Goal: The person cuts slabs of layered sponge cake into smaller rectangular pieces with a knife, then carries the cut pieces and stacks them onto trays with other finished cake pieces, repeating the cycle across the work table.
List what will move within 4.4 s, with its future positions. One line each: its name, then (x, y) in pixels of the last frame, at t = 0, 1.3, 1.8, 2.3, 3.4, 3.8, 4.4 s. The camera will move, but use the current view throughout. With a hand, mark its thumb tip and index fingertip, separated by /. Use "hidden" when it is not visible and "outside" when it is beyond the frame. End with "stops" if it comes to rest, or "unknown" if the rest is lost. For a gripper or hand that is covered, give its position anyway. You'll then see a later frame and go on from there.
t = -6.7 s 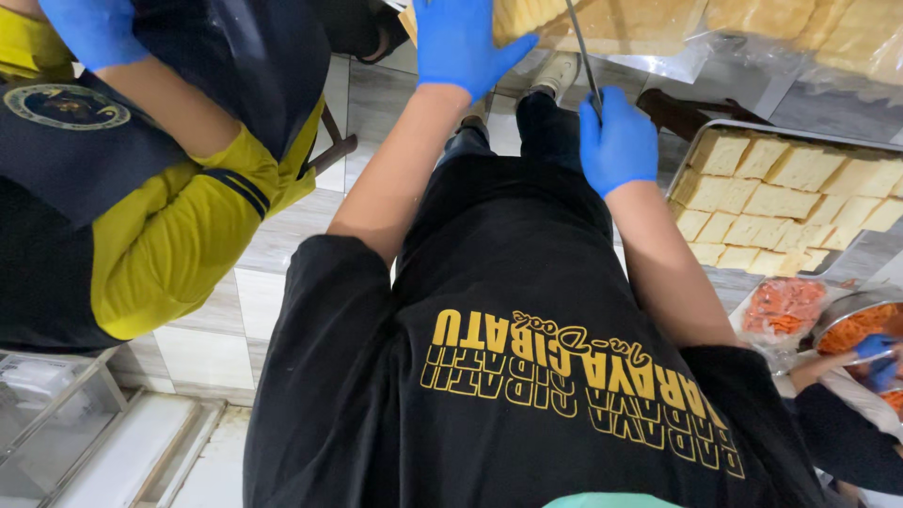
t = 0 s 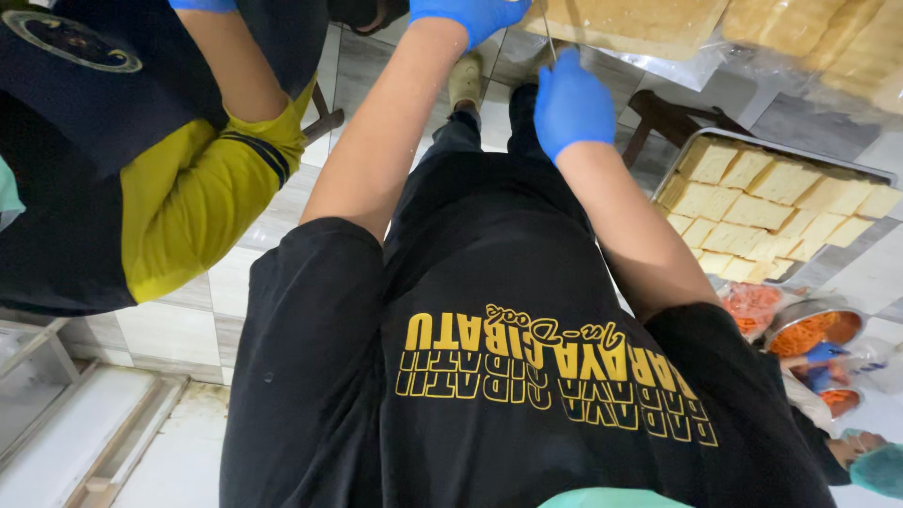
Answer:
long knife with black handle: (549, 37) (545, 57) (544, 38) (548, 38) (539, 38) stops
ridged sponge cake loaf: hidden outside outside outside hidden hidden (494, 6)
right hand: (544, 70)/(563, 66) (540, 88)/(559, 80) (541, 73)/(557, 66) (569, 111)/(585, 109) (542, 90)/(565, 85) (538, 94)/(561, 92) (540, 98)/(560, 93)

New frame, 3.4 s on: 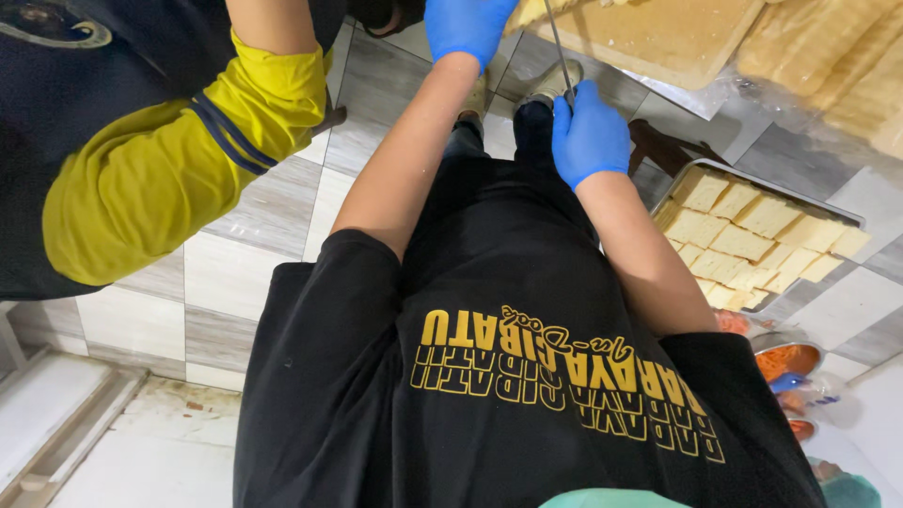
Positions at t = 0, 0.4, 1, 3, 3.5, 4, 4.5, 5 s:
long knife with black handle: (559, 51) (554, 54) (560, 50) (537, 59) (536, 77) (516, 46) (510, 38) (582, 155)
ridged sponge cake loaf: hidden hidden (519, 15) hidden (525, 25) (513, 26) (515, 20) outside
right hand: (557, 100)/(578, 99) (552, 104)/(574, 105) (555, 107)/(574, 105) (535, 109)/(556, 102) (530, 95)/(549, 90) (514, 81)/(532, 73) (515, 86)/(531, 80) (585, 176)/(595, 170)

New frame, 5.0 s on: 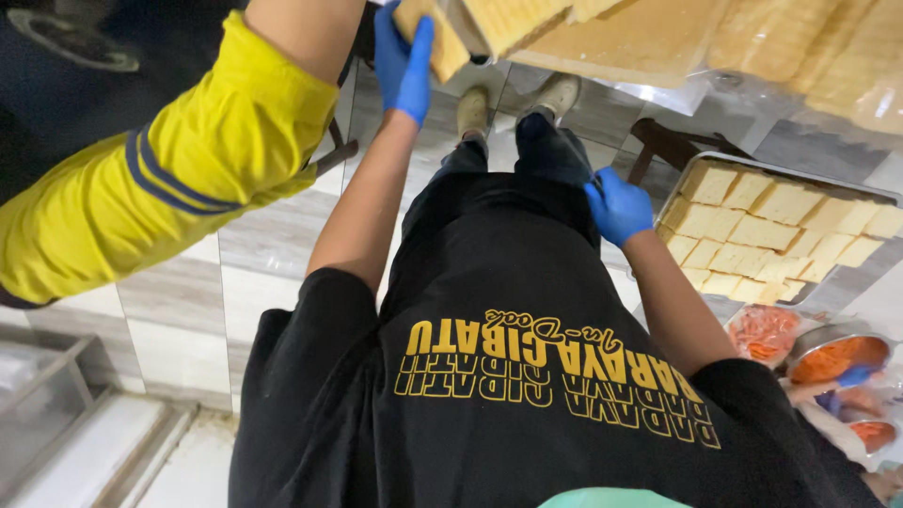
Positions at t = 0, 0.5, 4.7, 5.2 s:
long knife with black handle: (581, 164) hidden (562, 60) (556, 46)
ridged sponge cake loaf: (511, 21) outside hidden hidden
sponge cake end slice: (433, 37) (454, 43) hidden hidden
right hand: (586, 184)/(597, 177) outside (565, 113)/(583, 114) (555, 84)/(571, 83)

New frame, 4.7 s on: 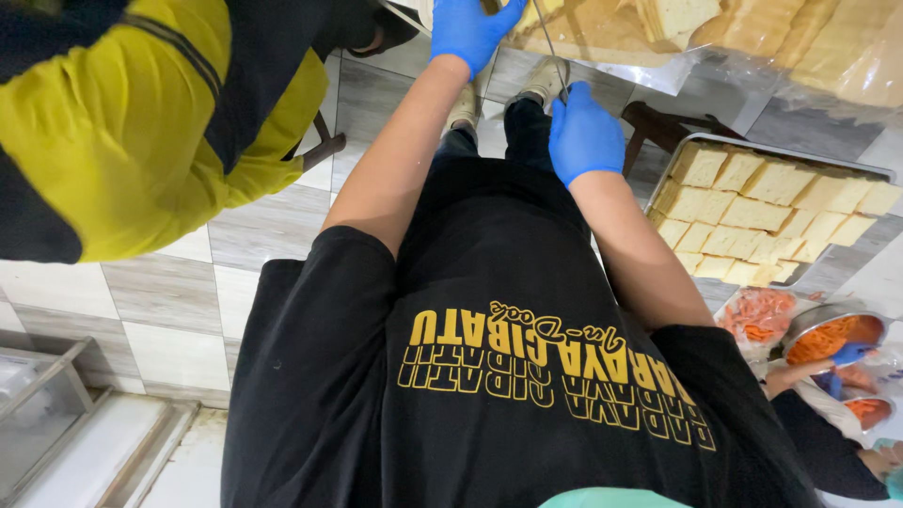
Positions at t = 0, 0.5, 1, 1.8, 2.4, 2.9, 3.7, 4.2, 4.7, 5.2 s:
long knife with black handle: (550, 49) (544, 35) (547, 44) (674, 103) (734, 36) (721, 62) (688, 128) (635, 29) (655, 85) (671, 100)
thick ridged sponge cake piece: hidden hidden hidden outside (543, 13) (538, 9) (592, 31) outside (622, 24) (651, 89)
right hand: (555, 103)/(573, 103) (544, 74)/(560, 73) (545, 82)/(564, 77) (651, 87)/(673, 89) (698, 16)/(717, 15) unknown

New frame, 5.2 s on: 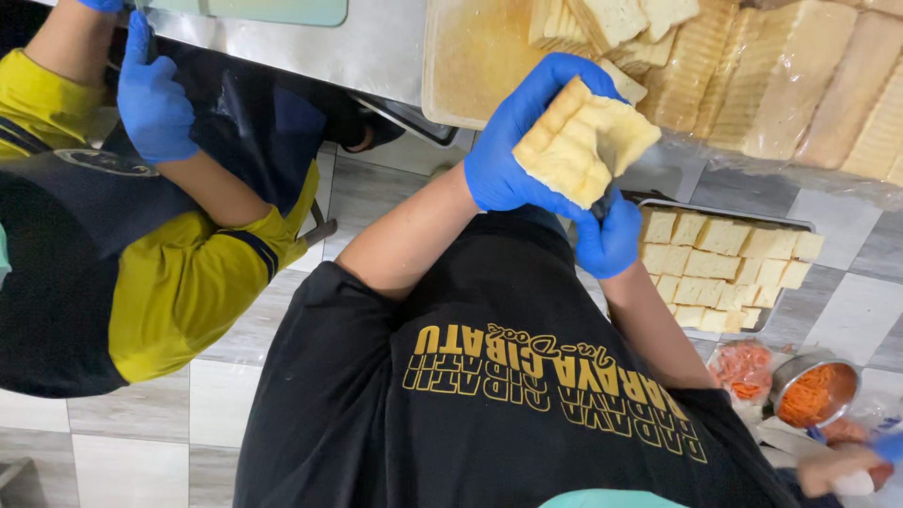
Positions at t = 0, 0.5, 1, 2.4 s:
long knife with black handle: (605, 162) (601, 164) (584, 121) (697, 316)
thick ridged sponge cake piece: (584, 143) (598, 165) (596, 146) (706, 293)
left hand: (595, 208)/(604, 100) (607, 216)/(623, 123) (598, 202)/(613, 101) (613, 228)/(610, 220)
right hand: (579, 203)/(587, 174) (574, 204)/(576, 169) (566, 189)/(560, 157) (724, 292)/(713, 305)

